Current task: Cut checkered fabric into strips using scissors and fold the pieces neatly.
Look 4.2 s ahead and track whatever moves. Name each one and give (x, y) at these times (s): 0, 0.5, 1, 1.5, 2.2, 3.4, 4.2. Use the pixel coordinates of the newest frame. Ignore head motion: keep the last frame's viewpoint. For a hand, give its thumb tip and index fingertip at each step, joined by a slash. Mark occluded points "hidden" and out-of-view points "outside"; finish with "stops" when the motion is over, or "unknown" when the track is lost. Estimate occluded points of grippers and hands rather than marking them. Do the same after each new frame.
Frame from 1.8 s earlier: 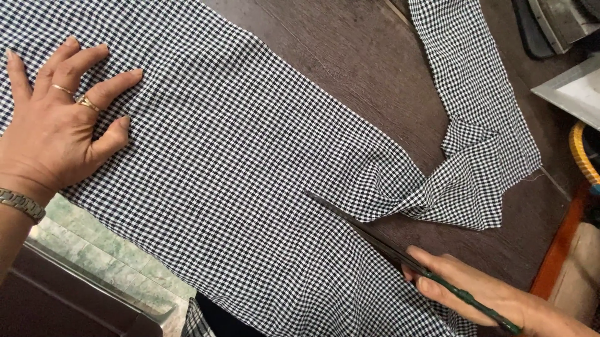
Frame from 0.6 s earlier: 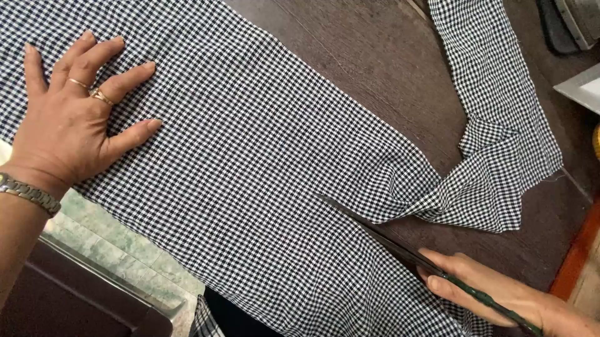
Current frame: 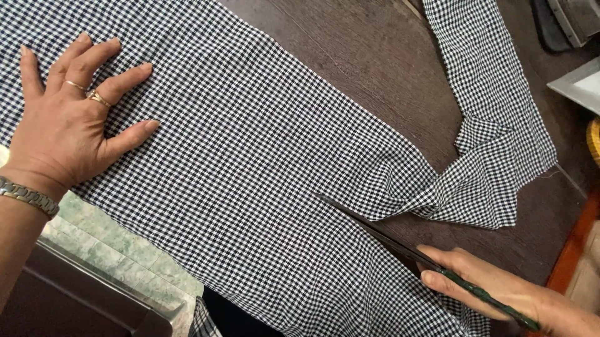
green-handled scissors: (420, 256) (418, 258) (417, 258) (417, 257) (400, 245) (396, 247) (371, 230)
large checkered fabric piece: (230, 168) (226, 164) (228, 160) (226, 162) (225, 161) (219, 155) (202, 148)
right hand: (418, 276)/(415, 286) (415, 275)/(402, 281) (414, 276)/(426, 294) (413, 276)/(423, 292) (399, 262)/(365, 244) (397, 262)/(379, 242) (363, 245)/(384, 263)

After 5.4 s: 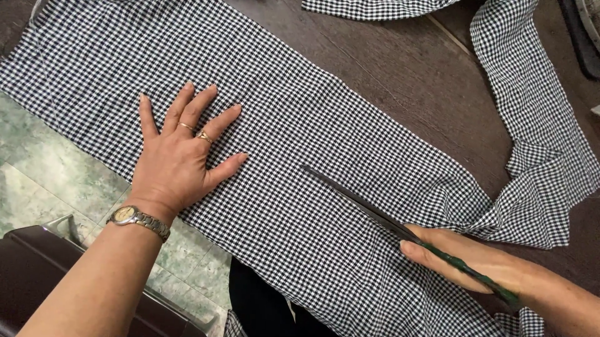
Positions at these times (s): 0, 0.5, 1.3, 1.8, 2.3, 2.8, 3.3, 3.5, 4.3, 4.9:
green-handled scissors: (405, 233) (406, 232) (380, 217) (383, 216) (348, 199) (350, 200) (327, 195) (335, 193) (312, 184) (310, 184)
large checkered fabric piece: (272, 178) (271, 179) (265, 184) (265, 186) (263, 183) (258, 184) (244, 182) (242, 177) (237, 175) (233, 178)
left hand: (245, 159)/(240, 107) (246, 158)/(241, 107) (248, 162)/(241, 109) (248, 161)/(239, 107) (239, 151)/(219, 99) (233, 149)/(219, 101) (176, 122)/(162, 84) (170, 116)/(158, 77) (176, 117)/(150, 71) (173, 119)/(150, 74)
right hand: (400, 248)/(387, 262) (396, 245)/(421, 260) (370, 231)/(387, 250) (375, 231)/(383, 243) (338, 213)/(352, 238) (340, 214)/(369, 228) (319, 213)/(323, 219) (336, 214)/(329, 220) (301, 199)/(325, 215) (300, 200)/(327, 214)

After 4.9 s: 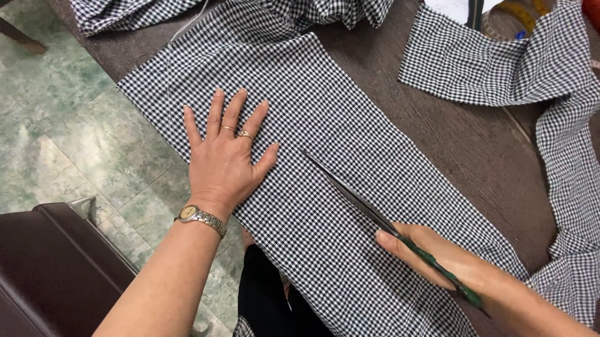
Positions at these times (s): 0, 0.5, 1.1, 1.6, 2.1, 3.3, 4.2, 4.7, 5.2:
green-handled scissors: (386, 226) (376, 215) (365, 205) (366, 206) (342, 179) (322, 159) (325, 161) (358, 199) (310, 165)
large checkered fabric piece: (319, 206) (315, 208) (312, 207) (315, 206) (311, 196) (303, 193) (297, 195) (307, 209) (290, 200)
left hand: (279, 144)/(267, 102) (268, 137)/(266, 100) (264, 137)/(259, 97) (264, 137)/(259, 97) (264, 134)/(237, 91) (263, 133)/(234, 89) (261, 136)/(233, 92) (261, 157)/(257, 123) (207, 102)/(191, 64)
right hand: (375, 238)/(399, 256) (364, 225)/(370, 245) (352, 215)/(372, 236) (357, 215)/(373, 234) (331, 192)/(343, 215) (303, 162)/(321, 196) (311, 171)/(333, 195) (376, 195)/(349, 209) (303, 178)/(330, 198)

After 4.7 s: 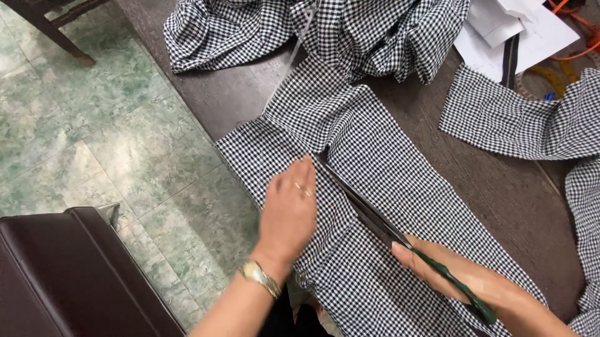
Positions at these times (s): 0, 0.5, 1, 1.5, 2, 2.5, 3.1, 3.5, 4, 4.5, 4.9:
green-handled scissors: (398, 238) (360, 203) (348, 199) (350, 196) (340, 184) (333, 178) (327, 171) (363, 195) (515, 298) outside outside
large checkered fabric piece: (352, 243) (336, 233) (329, 230) (328, 229) (326, 224) (323, 227) (323, 227) (329, 247) (355, 297) (357, 313) (341, 298)
checkered fabric strip: hidden hidden hidden hidden hidden hidden hidden (409, 191) (409, 191) (571, 252) outside
left hand: (311, 190)/(311, 160) (269, 138)/(260, 105) (262, 140)/(254, 105) (263, 139)/(255, 105) (261, 139)/(247, 102) (261, 140)/(240, 101) (260, 141)/(237, 99) (260, 142)/(246, 105) (289, 157)/(275, 159) (300, 241)/(297, 192) (282, 226)/(275, 192)
right hand: (415, 236)/(391, 247) (353, 215)/(378, 236) (336, 208)/(360, 228) (338, 205)/(366, 225) (328, 198)/(362, 220) (318, 181)/(335, 208) (308, 171)/(326, 199) (351, 208)/(372, 217) (498, 302)/(517, 305) outside outside

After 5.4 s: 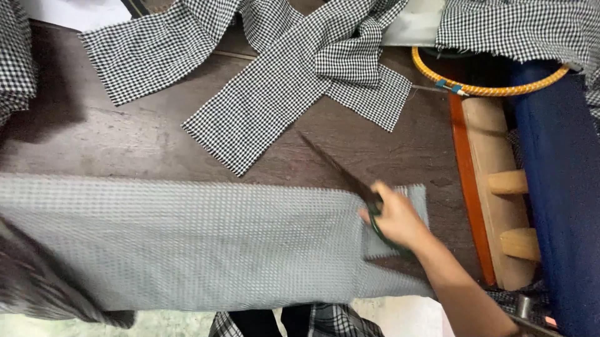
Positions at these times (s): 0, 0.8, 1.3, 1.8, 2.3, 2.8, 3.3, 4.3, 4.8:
green-handled scissors: (367, 197) (327, 197) (388, 225) (441, 211) (378, 218) (378, 213) (377, 214) (375, 215) (354, 215)
large checkered fabric piece: (197, 243) (157, 194) (183, 216) (185, 219) (188, 224) (194, 228) (194, 230) (190, 231) (187, 231)
left hand: (63, 242)/(41, 245) (201, 245)/(168, 203) (227, 264)/(203, 239) (318, 259)/(316, 233) (245, 246)/(237, 219) (246, 244)/(236, 219) (248, 244)/(239, 219) (254, 242)/(248, 213) (254, 241)/(244, 212)
right hand: (359, 221)/(367, 199) (324, 209)/(325, 201) (390, 242)/(391, 237) (440, 223)/(434, 213) (383, 230)/(379, 225) (385, 225)/(373, 207) (383, 226)/(372, 208) (375, 226)/(385, 229) (353, 228)/(358, 233)

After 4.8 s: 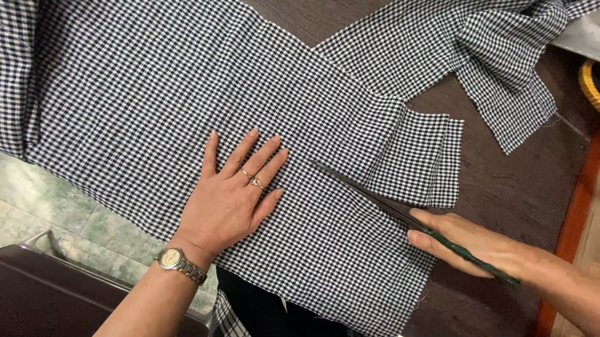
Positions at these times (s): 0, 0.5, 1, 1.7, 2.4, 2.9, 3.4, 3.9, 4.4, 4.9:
green-handled scissors: (414, 222) (416, 220) (394, 211) (403, 222) (397, 213) (401, 214) (381, 202) (370, 195) (372, 195) (338, 177)
large checkered fabric piece: (211, 136) (211, 133) (206, 132) (216, 138) (215, 136) (214, 134) (209, 135) (210, 137) (208, 134) (197, 133)
left hand: (284, 192)/(288, 149) (284, 192)/(288, 149) (281, 190)/(281, 152) (348, 286)/(362, 254) (194, 141)/(194, 111) (193, 140)/(193, 111) (193, 140)/(192, 110) (192, 140)/(191, 109) (192, 139)/(192, 109) (188, 138)/(187, 106)
right hand: (408, 237)/(407, 245) (408, 234)/(424, 247) (395, 228)/(383, 206) (402, 239)/(379, 226) (392, 228)/(385, 237) (391, 226)/(404, 244) (377, 215)/(356, 214) (361, 206)/(363, 226) (364, 208)/(358, 227) (327, 188)/(348, 209)

